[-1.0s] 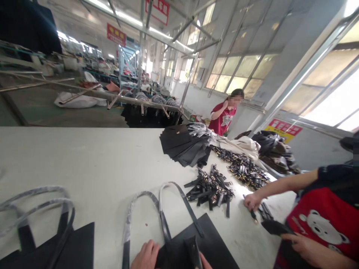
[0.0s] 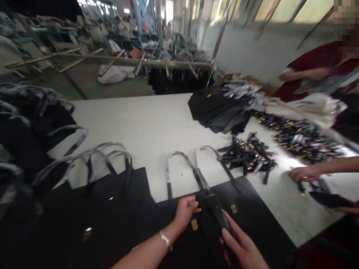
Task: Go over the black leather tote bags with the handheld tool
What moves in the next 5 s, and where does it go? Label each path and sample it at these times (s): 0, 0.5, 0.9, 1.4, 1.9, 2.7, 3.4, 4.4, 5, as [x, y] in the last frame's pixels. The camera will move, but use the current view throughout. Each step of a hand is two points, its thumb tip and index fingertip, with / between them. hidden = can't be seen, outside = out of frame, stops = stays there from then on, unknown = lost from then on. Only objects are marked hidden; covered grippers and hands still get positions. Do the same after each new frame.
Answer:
black handheld trimmer tool: [217, 225] [210, 225] [211, 227] [218, 226] [225, 229] [291, 255] [257, 258] [273, 248] [234, 252]
black leather tote with gold clasp: [247, 224] [247, 224] [247, 224] [247, 224] [247, 224] [219, 230] [213, 247] [243, 249] [243, 249]
left hand: [200, 206]/[201, 207] [201, 209]/[199, 205] [200, 208]/[200, 207] [200, 207]/[199, 204] [202, 207]/[198, 208] [255, 213]/[252, 204] [228, 248]/[228, 224] [239, 249]/[243, 229] [214, 261]/[216, 240]
right hand: [219, 232]/[220, 217] [208, 213]/[210, 204] [208, 219]/[208, 210] [213, 214]/[216, 207] [220, 214]/[221, 207] [294, 246]/[295, 243] [248, 235]/[246, 228] [279, 247]/[270, 233] [232, 247]/[230, 236]

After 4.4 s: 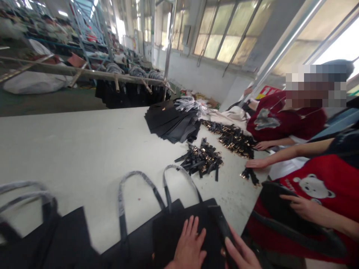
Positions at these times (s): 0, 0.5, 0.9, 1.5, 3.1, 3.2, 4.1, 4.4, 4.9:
black handheld trimmer tool: [225, 238] [198, 259] [191, 259] [182, 252] [204, 248] [200, 249] [199, 220] [199, 215] [217, 247]
black leather tote with gold clasp: [210, 243] [210, 243] [210, 243] [210, 243] outside outside outside stops
black leather tote with gold clasp: [151, 252] [151, 252] [151, 252] [151, 252] [151, 252] [151, 252] [151, 252] [151, 252] [203, 256]
left hand: [205, 251]/[207, 228] outside/[183, 253] outside/[183, 254] outside/[187, 259] outside outside outside/[158, 241] [151, 265]/[161, 242] [188, 257]/[189, 238]
right hand: [227, 235]/[225, 222] [195, 255]/[196, 242] [185, 249]/[188, 236] [177, 248]/[182, 233] [203, 237]/[207, 231] [196, 253]/[201, 233] [190, 204]/[192, 201] [190, 194]/[191, 190] [203, 236]/[208, 221]

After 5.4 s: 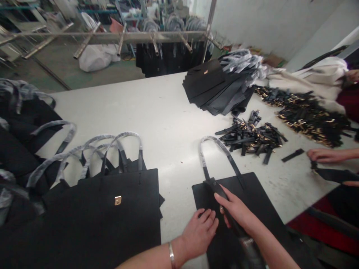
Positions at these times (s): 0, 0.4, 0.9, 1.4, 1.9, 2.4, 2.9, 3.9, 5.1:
black handheld trimmer tool: [225, 207] [227, 205] [221, 199] [207, 205] [207, 202] [217, 205] outside [262, 232] [232, 201]
black leather tote with gold clasp: [242, 221] [242, 216] [242, 216] [242, 216] [242, 216] [242, 216] [231, 214] [213, 218] [213, 213]
left hand: [216, 235]/[219, 221] [214, 235]/[218, 220] [214, 233]/[218, 221] [214, 235]/[215, 229] [214, 234]/[215, 227] [210, 216]/[212, 207] [193, 184]/[190, 187] [208, 217]/[211, 200] [208, 219]/[211, 204]
right hand: [216, 194]/[216, 187] [217, 191]/[218, 184] [211, 190]/[215, 180] [198, 198]/[199, 187] [198, 195]/[200, 185] [208, 197]/[211, 183] [324, 267]/[325, 256] [254, 219]/[254, 208] [224, 198]/[226, 185]

